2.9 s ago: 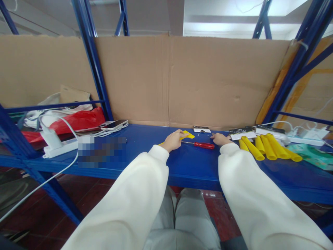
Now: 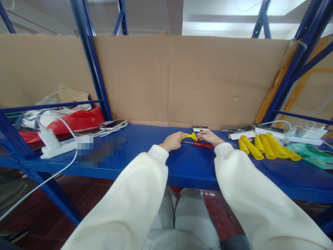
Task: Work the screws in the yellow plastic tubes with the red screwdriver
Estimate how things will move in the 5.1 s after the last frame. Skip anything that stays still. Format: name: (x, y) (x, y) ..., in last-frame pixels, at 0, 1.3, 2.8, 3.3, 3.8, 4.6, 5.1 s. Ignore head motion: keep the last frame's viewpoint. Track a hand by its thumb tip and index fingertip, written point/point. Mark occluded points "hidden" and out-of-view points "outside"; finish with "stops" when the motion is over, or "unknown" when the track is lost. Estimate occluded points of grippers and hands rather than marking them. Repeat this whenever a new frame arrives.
red screwdriver: (201, 145) (201, 145) (207, 145) (209, 145) (205, 145) stops
yellow T-shaped scraper with tube handle: (252, 149) (252, 149) (252, 149) (252, 149) (259, 145) (253, 139) (205, 131)
black and white card sleeve: hidden hidden hidden hidden hidden (248, 131) (192, 116)
right hand: (198, 134)/(195, 136) (196, 139)/(199, 143) (208, 147)/(207, 147) (207, 140)/(207, 141) (237, 134)/(241, 130) (242, 137)/(245, 135) (196, 122)/(199, 118)

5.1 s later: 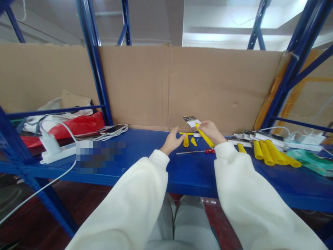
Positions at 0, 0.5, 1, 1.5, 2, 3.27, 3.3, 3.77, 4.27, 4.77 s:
yellow T-shaped scraper with tube handle: (205, 137) (196, 144) (194, 143) (165, 132) (169, 138) (174, 143) (174, 143) (174, 143) (172, 143) (165, 144)
black and white card sleeve: (192, 122) (185, 129) (182, 128) (182, 129) (199, 127) (199, 133) stops
left hand: (184, 134)/(181, 127) (182, 133)/(185, 130) (183, 130)/(186, 129) (166, 121)/(172, 124) (169, 132)/(166, 128) (179, 135)/(178, 132) (179, 135)/(178, 132) (178, 135)/(178, 133) (177, 136)/(178, 135) (171, 137)/(172, 138)
right hand: (196, 127)/(199, 124) (187, 135)/(192, 126) (186, 132)/(188, 130) (188, 127)/(194, 132) (206, 126)/(209, 127) (203, 133)/(203, 131) (202, 133)/(202, 131) (200, 133)/(199, 131) (200, 131)/(199, 130) (202, 153)/(203, 152)

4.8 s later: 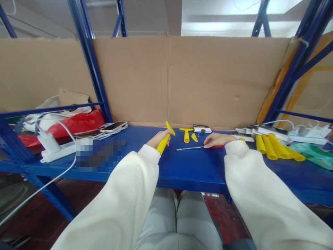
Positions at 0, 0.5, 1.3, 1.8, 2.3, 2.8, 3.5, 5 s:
red screwdriver: (209, 147) (210, 146) (206, 136) stops
left hand: (171, 133)/(171, 133) (172, 134)/(172, 135) (173, 135)/(175, 135) (173, 135)/(175, 134) (173, 135)/(175, 135) (173, 137)/(175, 137) stops
right hand: (203, 148)/(204, 147) (207, 151)/(209, 147) (202, 139)/(205, 136) (204, 139)/(206, 136) (204, 138)/(206, 136) (204, 139)/(206, 137) (207, 139)/(206, 138) (208, 140)/(207, 139)

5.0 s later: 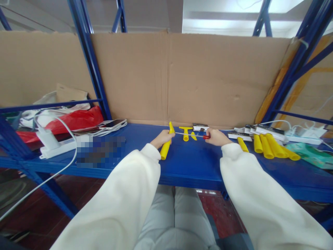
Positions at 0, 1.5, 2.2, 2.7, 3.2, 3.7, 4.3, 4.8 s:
red screwdriver: (206, 137) (206, 136) (205, 136) (206, 135) (206, 136) (207, 138) (200, 145) (200, 140)
yellow T-shaped scraper with tube handle: (167, 143) (167, 143) (167, 143) (167, 143) (167, 143) (167, 143) (180, 141) (188, 145)
left hand: (173, 136)/(174, 137) (174, 135)/(174, 137) (173, 135)/(174, 137) (173, 135)/(174, 138) (174, 136)/(174, 138) (172, 135)/(174, 136) (186, 134)/(187, 134) (197, 137)/(198, 137)
right hand: (206, 139)/(206, 138) (207, 137)/(206, 137) (206, 138)/(206, 137) (207, 137)/(206, 137) (208, 138)/(206, 137) (207, 141)/(207, 139) (198, 147)/(200, 144) (199, 133)/(198, 133)

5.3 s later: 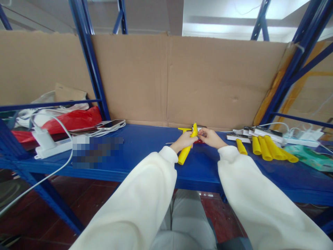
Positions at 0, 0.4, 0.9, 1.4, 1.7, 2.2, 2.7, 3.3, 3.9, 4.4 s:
yellow T-shaped scraper with tube handle: (187, 147) (187, 147) (186, 148) (184, 146) (184, 146) (185, 147) (184, 146) (191, 140) (166, 144) (166, 144)
left hand: (196, 139)/(198, 140) (196, 140)/(198, 141) (196, 140)/(198, 141) (190, 136)/(191, 137) (190, 137)/(192, 138) (190, 138)/(192, 138) (191, 137)/(193, 138) (196, 135)/(197, 132) (173, 138)/(169, 129) (171, 137)/(168, 129)
right hand: (198, 135)/(198, 135) (198, 136)/(198, 136) (197, 136)/(199, 137) (203, 132)/(202, 134) (206, 134)/(204, 136) (209, 135)/(206, 137) (201, 142)/(200, 141) (200, 146)/(202, 145) (200, 144)/(200, 144) (202, 139)/(202, 138)

